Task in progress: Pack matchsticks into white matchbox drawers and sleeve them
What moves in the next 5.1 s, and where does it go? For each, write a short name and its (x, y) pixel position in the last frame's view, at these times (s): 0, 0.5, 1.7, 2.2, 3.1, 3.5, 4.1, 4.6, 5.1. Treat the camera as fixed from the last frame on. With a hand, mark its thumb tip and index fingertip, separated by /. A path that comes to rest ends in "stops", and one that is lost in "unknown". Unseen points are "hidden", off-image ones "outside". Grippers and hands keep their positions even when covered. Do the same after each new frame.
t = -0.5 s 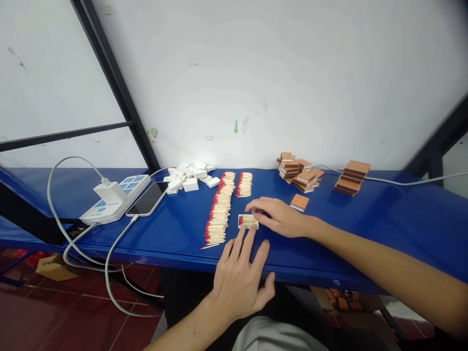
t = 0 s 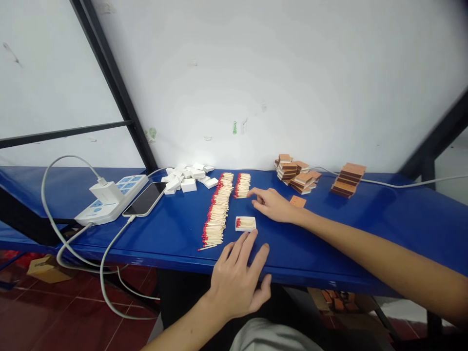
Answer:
left hand: (266, 274)/(268, 246) (262, 277)/(270, 262) stops
right hand: (254, 202)/(247, 200) (246, 198)/(242, 191) (245, 197)/(243, 198) (244, 199)/(244, 199) (245, 200)/(242, 201) (246, 199)/(240, 199) (247, 200)/(239, 200) (247, 201)/(240, 203) (247, 197)/(245, 202)

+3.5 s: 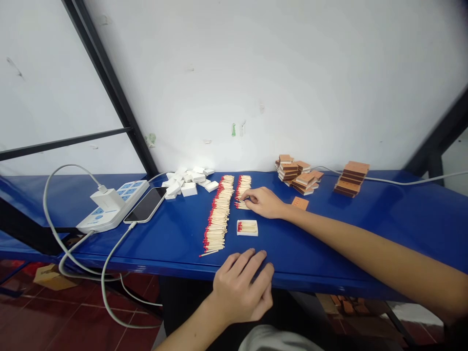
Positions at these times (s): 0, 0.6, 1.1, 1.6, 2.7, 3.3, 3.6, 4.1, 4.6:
right hand: (248, 202)/(241, 202) (248, 203)/(240, 203) (248, 203)/(242, 206) (248, 200)/(246, 205) (250, 198)/(246, 202) (253, 198)/(251, 201) (253, 198)/(252, 202) (249, 200)/(249, 202) (250, 207)/(247, 208)

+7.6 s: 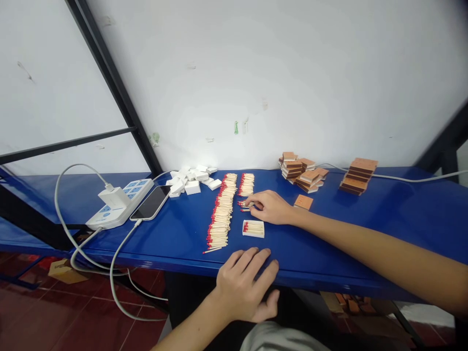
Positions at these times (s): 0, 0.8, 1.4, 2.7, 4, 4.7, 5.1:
left hand: (276, 291)/(278, 264) (273, 284)/(278, 264) (272, 283)/(278, 264) (271, 281)/(278, 263) stops

